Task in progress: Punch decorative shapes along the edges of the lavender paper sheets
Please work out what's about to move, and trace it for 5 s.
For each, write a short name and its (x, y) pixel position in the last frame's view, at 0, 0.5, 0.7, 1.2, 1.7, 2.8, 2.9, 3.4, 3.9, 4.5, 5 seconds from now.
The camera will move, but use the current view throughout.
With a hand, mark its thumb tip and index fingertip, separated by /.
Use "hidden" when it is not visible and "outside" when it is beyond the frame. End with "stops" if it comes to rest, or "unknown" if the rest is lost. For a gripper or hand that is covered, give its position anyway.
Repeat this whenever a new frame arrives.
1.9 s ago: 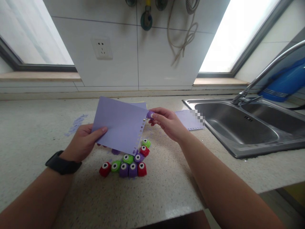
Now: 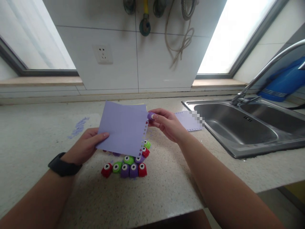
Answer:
lavender paper sheet with one punched edge: (123, 128) (123, 154) (119, 165) (115, 177) (116, 175) (115, 179) (115, 179) (115, 183) stops
purple craft punch: (151, 116) (146, 123) (142, 129) (139, 137) (140, 143) (141, 143) (141, 143) stops
left hand: (110, 134)/(111, 138) (114, 151)/(123, 140) (109, 162)/(118, 148) (104, 175)/(110, 165) (106, 174)/(112, 169) (106, 178)/(112, 171) (106, 178)/(112, 171) (105, 181)/(112, 172) stops
right hand: (152, 116)/(150, 113) (147, 123)/(144, 120) (141, 128)/(138, 126) (139, 138)/(136, 134) (139, 142)/(137, 139) (141, 142)/(137, 139) (141, 143)/(137, 139) (140, 144)/(136, 140) (138, 145)/(135, 142) (139, 147)/(135, 142) (139, 148)/(134, 142)

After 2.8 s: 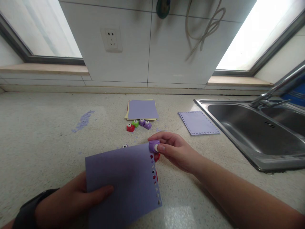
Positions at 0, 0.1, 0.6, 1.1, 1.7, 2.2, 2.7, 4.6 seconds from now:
left hand: (113, 185)/(118, 175) (113, 185)/(118, 174) (111, 188)/(119, 176) (112, 190)/(118, 178) (112, 190)/(119, 178) (112, 189)/(120, 176) (109, 189)/(117, 175) (107, 188)/(116, 176)
right hand: (155, 147)/(149, 142) (154, 148)/(149, 141) (153, 149)/(148, 143) (152, 151)/(146, 145) (152, 152)/(147, 145) (153, 155)/(146, 146) (153, 155)/(147, 147) (152, 154)/(148, 149)

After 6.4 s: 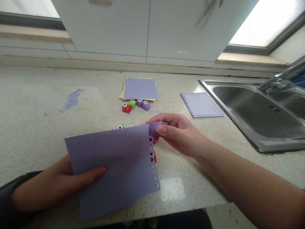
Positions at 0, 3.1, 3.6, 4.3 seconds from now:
purple craft punch: (155, 128) (152, 133) (155, 136) (160, 121)
left hand: (99, 170)/(104, 158) (96, 172)/(106, 156) (100, 169)/(109, 154) (103, 168)/(110, 159)
right hand: (154, 129)/(147, 126) (149, 137)/(145, 130) (149, 143)/(148, 135) (161, 119)/(154, 119)

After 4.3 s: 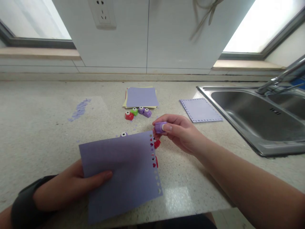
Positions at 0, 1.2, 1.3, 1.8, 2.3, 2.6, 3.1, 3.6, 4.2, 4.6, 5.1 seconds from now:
lavender paper sheet with one punched edge: (122, 175) (122, 208) (117, 217) outside outside outside outside outside (150, 150) (114, 145) (102, 132)
left hand: (109, 173)/(115, 165) (109, 196)/(115, 187) (105, 204)/(113, 193) outside outside outside outside/(110, 215) outside/(114, 224) (65, 215)/(113, 193) (107, 174)/(105, 185) (104, 157)/(109, 173)
right hand: (160, 127)/(155, 126) (163, 124)/(165, 130) (165, 123)/(165, 128) (184, 183)/(178, 179) (191, 157)/(183, 153) (187, 152)/(181, 149) (191, 159)/(183, 155) outside (173, 196)/(169, 185) (147, 174)/(148, 168) (159, 147)/(156, 145)

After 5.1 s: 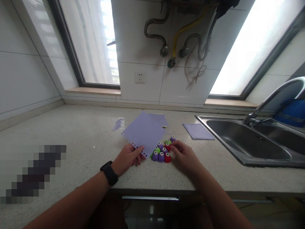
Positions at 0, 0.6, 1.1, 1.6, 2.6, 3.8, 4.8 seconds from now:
lavender paper sheet with one punched edge: (143, 134) (143, 133) (143, 132) (144, 132) (147, 140) (147, 136) (139, 132)
purple craft punch: (173, 139) (173, 139) (173, 139) (175, 142) (175, 145) (174, 147) hidden
left hand: (145, 146)/(144, 158) (145, 146)/(144, 160) (144, 147)/(144, 159) (142, 143)/(144, 157) (144, 147)/(143, 157) (144, 148)/(143, 149) (139, 142)/(138, 141)
right hand: (172, 146)/(170, 146) (168, 162)/(166, 153) (176, 144)/(173, 139) (177, 145)/(175, 140) (176, 145)/(176, 143) (174, 148)/(172, 144) (159, 145)/(160, 144)

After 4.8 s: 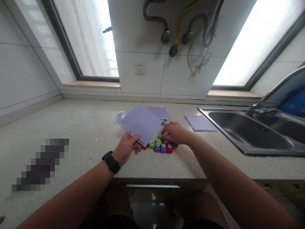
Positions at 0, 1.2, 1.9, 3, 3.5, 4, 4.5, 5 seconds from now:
lavender paper sheet with one punched edge: (141, 125) (158, 101) (158, 105) stops
purple craft punch: (162, 137) (176, 112) (171, 117) (172, 117) (171, 117) stops
left hand: (141, 135)/(140, 133) (161, 108)/(158, 105) (163, 114)/(160, 112) (162, 114)/(159, 111) (164, 114)/(161, 111) (166, 114)/(163, 112) stops
right hand: (161, 137)/(162, 136) (177, 114)/(174, 114) (171, 123)/(169, 121) (172, 121)/(170, 120) (171, 122)/(169, 120) (169, 123)/(166, 123) stops

